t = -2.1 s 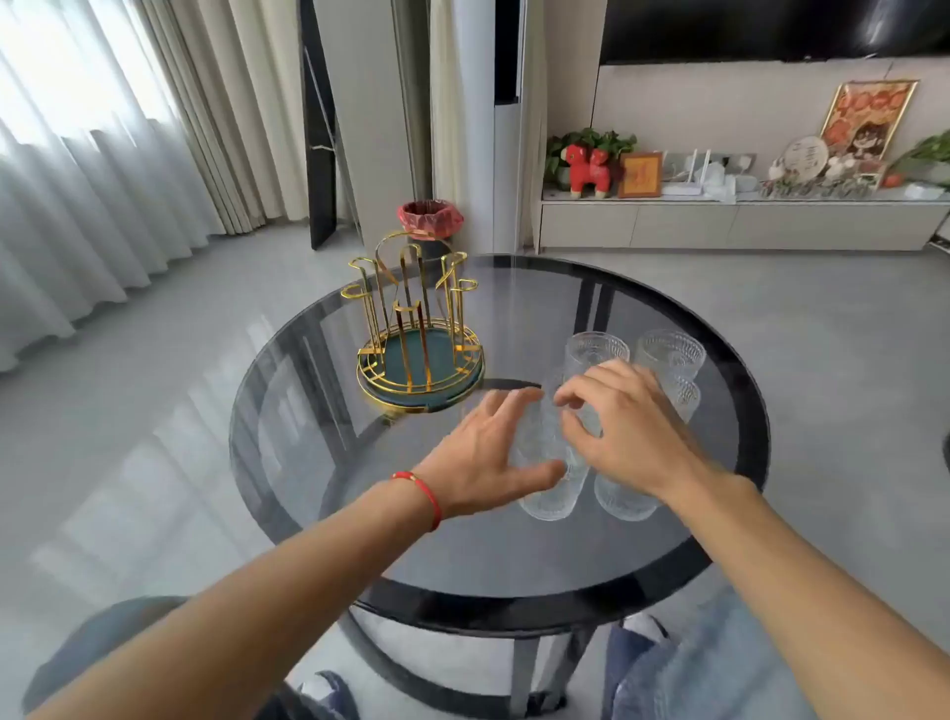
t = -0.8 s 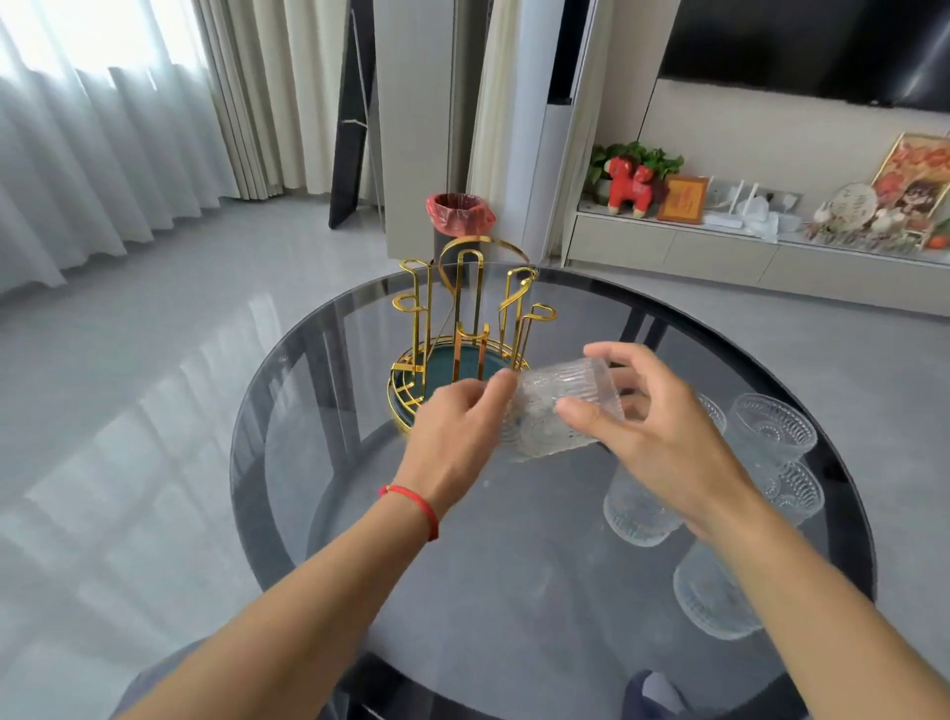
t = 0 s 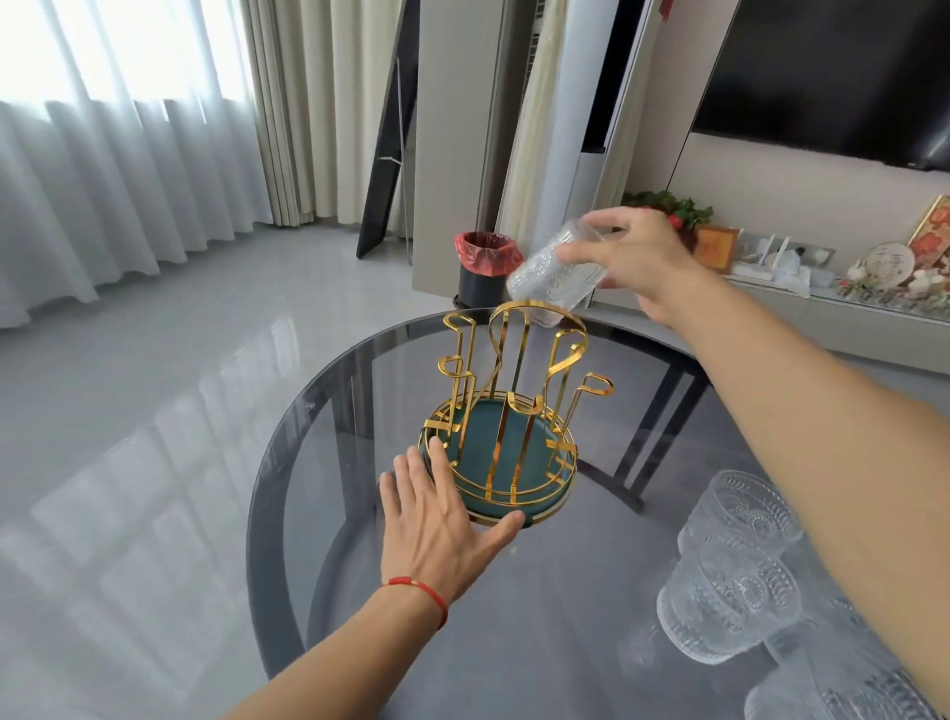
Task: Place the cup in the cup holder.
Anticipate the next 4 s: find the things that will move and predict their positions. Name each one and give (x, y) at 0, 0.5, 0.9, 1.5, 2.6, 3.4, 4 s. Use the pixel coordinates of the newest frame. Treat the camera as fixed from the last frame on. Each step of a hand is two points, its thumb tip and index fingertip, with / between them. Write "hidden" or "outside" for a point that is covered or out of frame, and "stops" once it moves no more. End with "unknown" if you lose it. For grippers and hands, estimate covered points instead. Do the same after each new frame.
clear ribbed glass cup: (557, 273) (510, 334) (510, 344) stops
clear ribbed glass cup: (724, 598) (724, 598) (724, 598) (724, 598) (626, 541) (648, 501) (477, 245)
left hand: (523, 507)/(433, 436) (522, 506)/(434, 435) (522, 502)/(433, 435) (566, 541)/(540, 507) (689, 552)/(597, 472) (506, 543)/(513, 491) (494, 539)/(508, 490)
right hand: (555, 259)/(581, 222) (513, 339)/(495, 290) (510, 332)/(494, 299) (713, 464)/(700, 457) (672, 550)/(680, 496) (696, 523)/(697, 459) (481, 198)/(499, 169)

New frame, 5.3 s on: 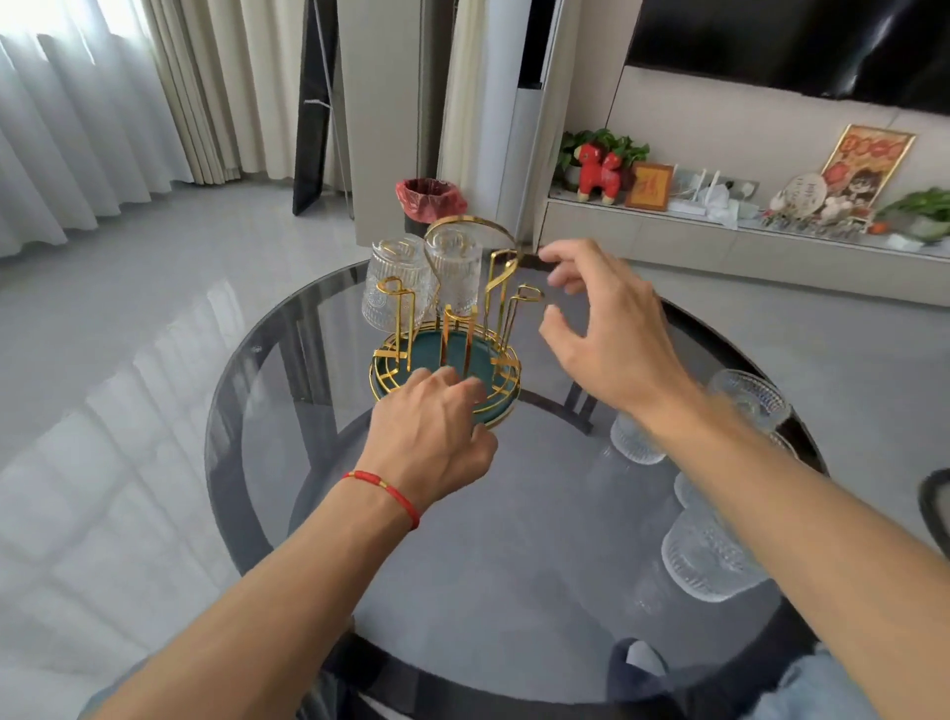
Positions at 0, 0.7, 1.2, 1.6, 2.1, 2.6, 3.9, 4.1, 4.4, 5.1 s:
clear ribbed glass cup: (714, 551) (717, 533) (604, 461) (564, 444) (620, 267) (533, 228) (509, 287) stops
clear ribbed glass cup: (638, 436) (638, 436) (638, 436) (638, 436) (638, 436) (638, 436) (638, 436) (638, 436) (638, 436) (540, 418)
left hand: (485, 419)/(482, 390) (737, 606)/(693, 458) (610, 447)/(564, 405) (563, 428)/(551, 406) (485, 435)/(480, 399) (474, 422)/(467, 421) (539, 437)/(526, 409) (566, 452)/(561, 421) (577, 470)/(572, 423) (575, 410)/(493, 379)
right hand: (553, 308)/(548, 262) (769, 515)/(767, 495) (655, 476)/(628, 463) (589, 454)/(591, 411) (647, 224)/(679, 209) (528, 197)/(564, 183) (635, 374)/(644, 343) (629, 408)/(658, 356) (625, 429)/(640, 361) (572, 400)/(537, 410)

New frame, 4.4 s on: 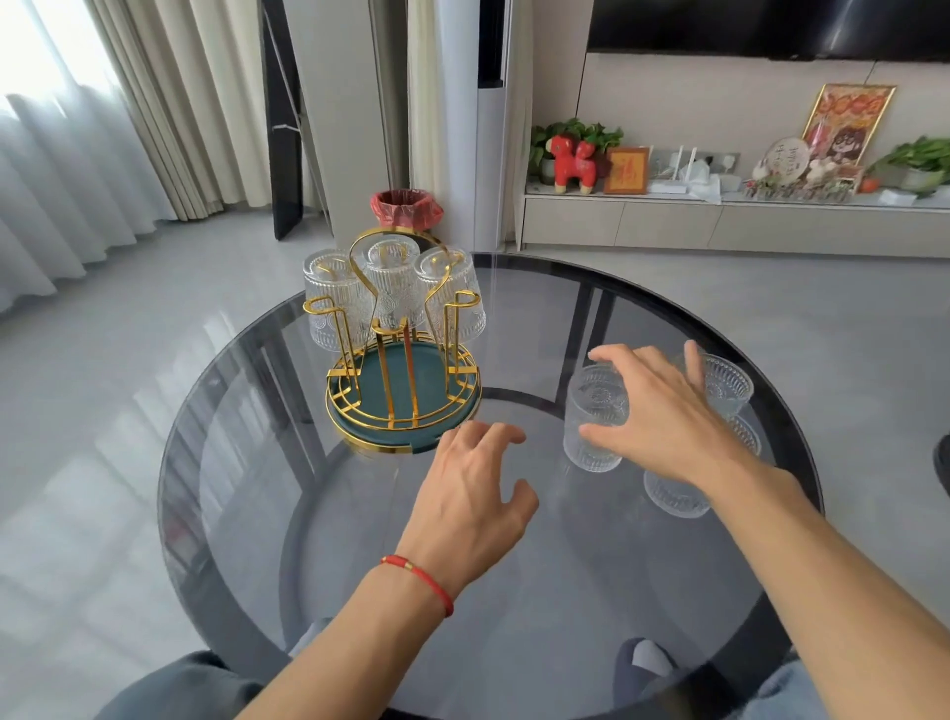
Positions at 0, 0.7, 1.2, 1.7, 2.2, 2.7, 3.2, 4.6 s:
clear ribbed glass cup: (598, 417) (480, 425) (500, 389) (348, 253) (322, 315) (327, 341) stops
clear ribbed glass cup: (690, 478) (690, 478) (690, 478) (690, 478) (690, 478) (690, 478) (690, 478) (501, 431)
left hand: (528, 475)/(521, 426) (501, 416)/(430, 390) (445, 457)/(416, 411) (436, 480)/(413, 450) (424, 488)/(409, 459) (425, 487)/(407, 461) (456, 425)/(452, 414) (534, 449)/(468, 401)
right hand: (579, 426)/(590, 355) (509, 404)/(482, 417) (509, 384)/(520, 356) (326, 222)/(388, 171) (290, 304)/(334, 238) (305, 332)/(339, 294) (453, 368)/(452, 341) (555, 400)/(536, 405)

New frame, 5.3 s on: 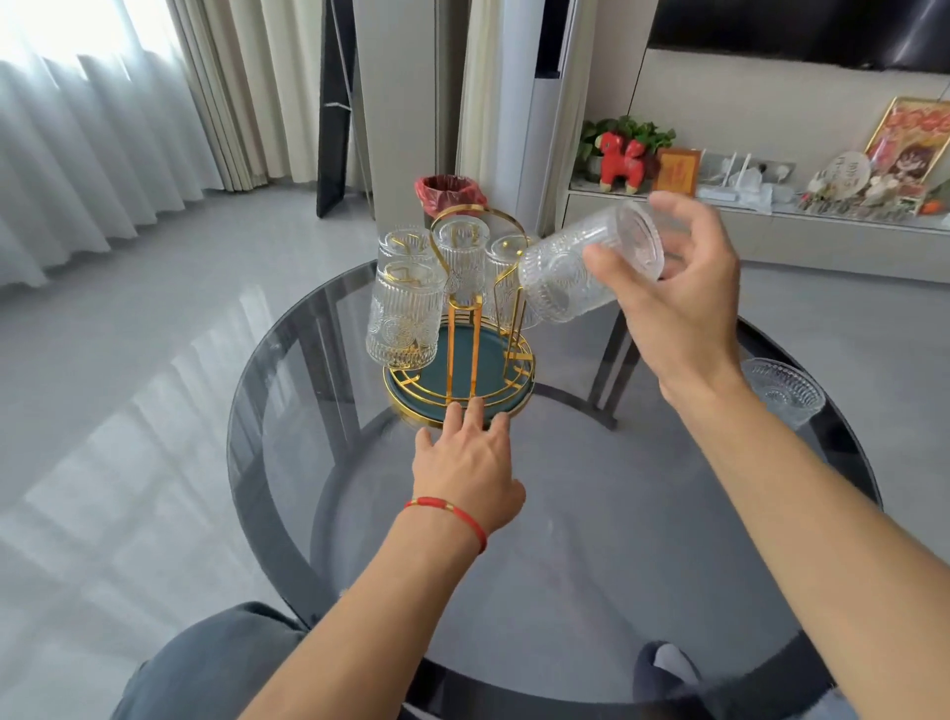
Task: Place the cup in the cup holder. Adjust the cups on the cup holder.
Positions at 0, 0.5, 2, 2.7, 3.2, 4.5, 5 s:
clear ribbed glass cup: (589, 263) (520, 309) (536, 318) stops
clear ribbed glass cup: (778, 396) (778, 396) (754, 410) (579, 425) (548, 374) (463, 346) (475, 341)
left hand: (516, 476)/(502, 415) (512, 467)/(500, 417) (579, 448)/(595, 409) (625, 451)/(569, 379) (521, 383)/(514, 357) (494, 471)/(476, 440) (494, 422)/(502, 416)
right hand: (593, 243)/(647, 200) (498, 297)/(542, 231) (729, 395)/(800, 380) (564, 479)/(575, 370) (578, 365)/(588, 329) (426, 321)/(444, 272) (572, 314)/(562, 278)

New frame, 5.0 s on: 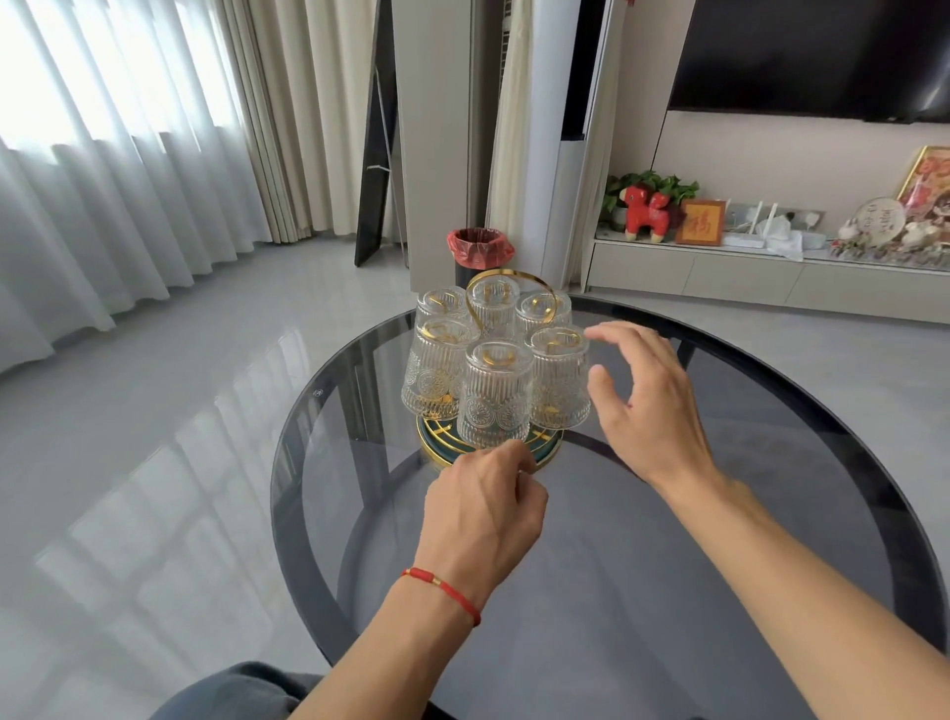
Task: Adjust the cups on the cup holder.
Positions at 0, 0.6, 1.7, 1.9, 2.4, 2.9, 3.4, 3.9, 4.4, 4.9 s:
left hand: (525, 475)/(532, 468) (527, 405)/(508, 349) (520, 413)/(508, 349) (523, 410)/(506, 347) (528, 387)/(501, 338) (523, 391)/(510, 353) (521, 391)/(508, 353) (524, 389)/(509, 350) (524, 384)/(506, 345) (519, 371)/(503, 339)
right hand: (600, 370)/(590, 336) (563, 392)/(547, 335) (579, 390)/(566, 334) (580, 388)/(569, 334) (586, 302)/(550, 299) (572, 280)/(536, 310) (578, 275)/(550, 301) (575, 274)/(547, 296) (568, 252)/(541, 278) (472, 237)/(478, 298)

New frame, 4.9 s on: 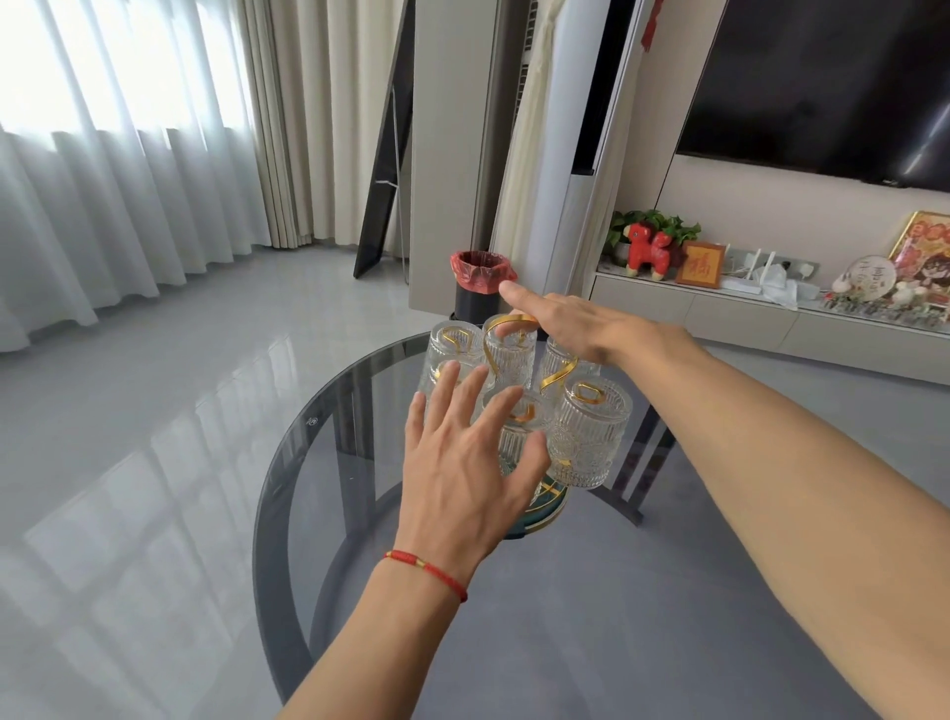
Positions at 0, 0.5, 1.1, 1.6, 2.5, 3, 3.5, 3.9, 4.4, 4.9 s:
clear ribbed glass cup: (520, 434) (520, 434) (520, 434) (520, 434) (520, 434) (520, 434) (520, 434) (520, 434) (502, 449) (503, 448)
left hand: (541, 430)/(523, 390) (534, 430)/(518, 391) (532, 423)/(518, 388) (524, 423)/(509, 386) (511, 421)/(497, 382) (515, 421)/(498, 381) (469, 419)/(444, 367) (472, 430)/(429, 369) (473, 421)/(431, 366) (465, 420)/(420, 362)
right hand: (498, 279)/(494, 339) (497, 263)/(496, 336) (506, 265)/(496, 326) (497, 269)/(480, 315) (452, 313)/(445, 335) (449, 302)/(448, 340) (474, 300)/(465, 313) (538, 412)/(517, 395) (516, 456)/(506, 410) (521, 459)/(504, 404)

